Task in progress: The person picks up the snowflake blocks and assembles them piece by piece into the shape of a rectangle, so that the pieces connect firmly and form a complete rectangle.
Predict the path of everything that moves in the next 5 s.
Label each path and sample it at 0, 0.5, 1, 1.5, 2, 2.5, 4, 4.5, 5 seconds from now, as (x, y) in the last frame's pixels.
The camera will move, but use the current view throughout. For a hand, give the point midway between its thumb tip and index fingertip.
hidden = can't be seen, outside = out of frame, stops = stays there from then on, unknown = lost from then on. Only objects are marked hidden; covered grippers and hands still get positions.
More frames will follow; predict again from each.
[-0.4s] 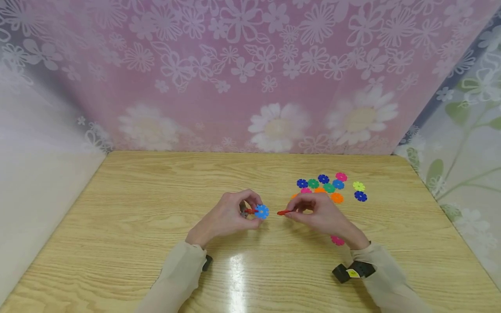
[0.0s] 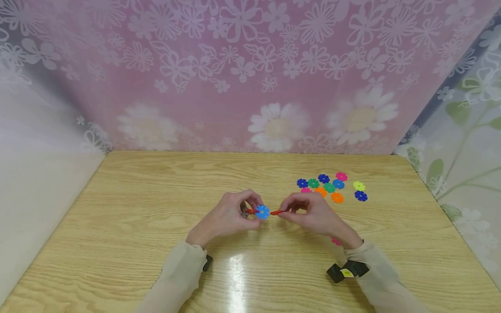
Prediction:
red snowflake block: (276, 212) (273, 212) (271, 211) (272, 214) (271, 216) (270, 218) (265, 222) (264, 221) (264, 218)
right hand: (286, 214) (281, 214) (281, 213) (283, 215) (281, 217) (283, 219) (335, 213) (337, 213) (330, 208)

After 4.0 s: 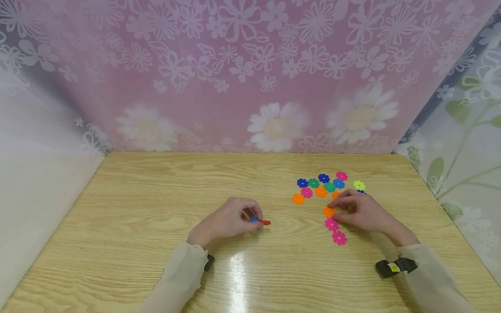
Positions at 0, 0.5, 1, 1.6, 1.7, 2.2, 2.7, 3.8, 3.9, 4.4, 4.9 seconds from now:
orange snowflake block: (329, 212) (331, 211) (326, 210) (310, 211) (307, 211) (292, 212) (283, 213) (275, 216) stops
right hand: (335, 213) (337, 213) (331, 208) (316, 209) (313, 209) (301, 211) (291, 211) (284, 214) (284, 214) (288, 216) (316, 210)

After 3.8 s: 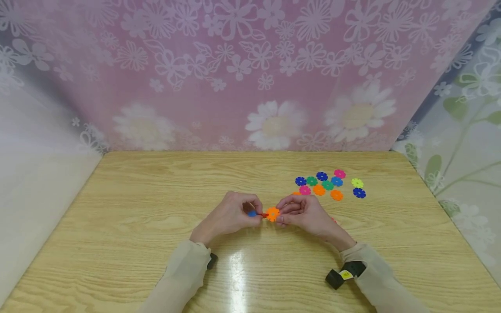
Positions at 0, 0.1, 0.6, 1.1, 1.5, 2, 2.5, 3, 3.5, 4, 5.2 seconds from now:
pink snowflake block: (330, 223) (330, 223) (330, 223) (330, 223) (330, 223) (330, 223) (330, 223) (328, 221) (328, 221) (326, 218) (294, 211)
right hand: (283, 213) (282, 213) (286, 215) (314, 208) (326, 210) (337, 215) (336, 223) (334, 223) (333, 221) (332, 217) (304, 213)

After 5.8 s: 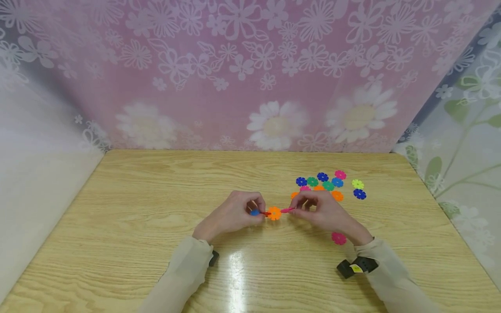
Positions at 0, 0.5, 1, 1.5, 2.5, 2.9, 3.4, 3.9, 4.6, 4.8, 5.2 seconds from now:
chain of interlocked snowflake blocks: (255, 212) (256, 212) (257, 208) (257, 208) (261, 222) (256, 225) stops
red snowflake block: (266, 213) (267, 213) (268, 208) (269, 208) (267, 213) (260, 216) (256, 210) (248, 209) (251, 210) stops
orange snowflake block: (274, 214) (274, 214) (275, 209) (276, 209) (272, 205) (265, 208) (256, 201) (248, 200) (250, 201) stops
pink snowflake block: (287, 210) (285, 210) (286, 206) (285, 205) (276, 197) (269, 198) (255, 191) (246, 190) (250, 190) stops
left hand: (267, 216) (269, 216) (272, 211) (272, 211) (274, 201) (271, 197) (257, 190) (249, 189) (253, 190) stops
right hand: (297, 212) (294, 211) (294, 206) (293, 205) (286, 195) (285, 199) (319, 210) (340, 229) (343, 237) stops

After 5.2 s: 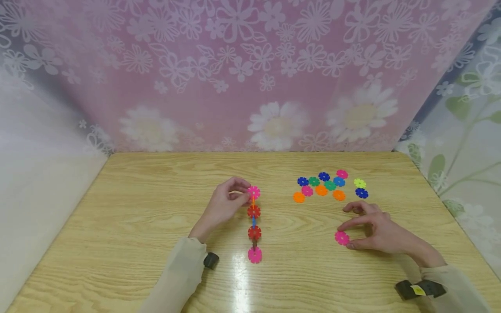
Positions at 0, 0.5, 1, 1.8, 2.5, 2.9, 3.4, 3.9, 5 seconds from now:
pink snowflake block: (342, 237) (342, 228) (325, 210) (296, 193) (278, 192) (272, 192) stops
left hand: (257, 191) (257, 191) (259, 191) (261, 186) (262, 189) (263, 189) (263, 191) (262, 190) (272, 196)
right hand: (347, 238) (346, 229) (333, 213) (304, 195) (286, 194) (281, 194) (277, 194) (277, 195) (302, 192)

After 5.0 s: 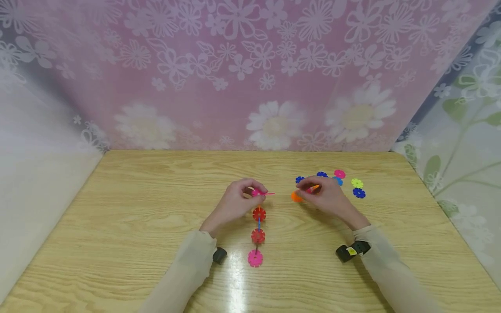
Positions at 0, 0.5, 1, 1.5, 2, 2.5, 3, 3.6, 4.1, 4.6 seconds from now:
orange snowflake block: (296, 197) (296, 197) (297, 196) (298, 198) (298, 198) (301, 198) (299, 197) (289, 195) (281, 194) (277, 194)
right hand: (301, 191) (305, 196) (303, 198) (303, 200) (304, 200) (306, 199) (305, 195) (295, 193) (288, 191) (283, 192)

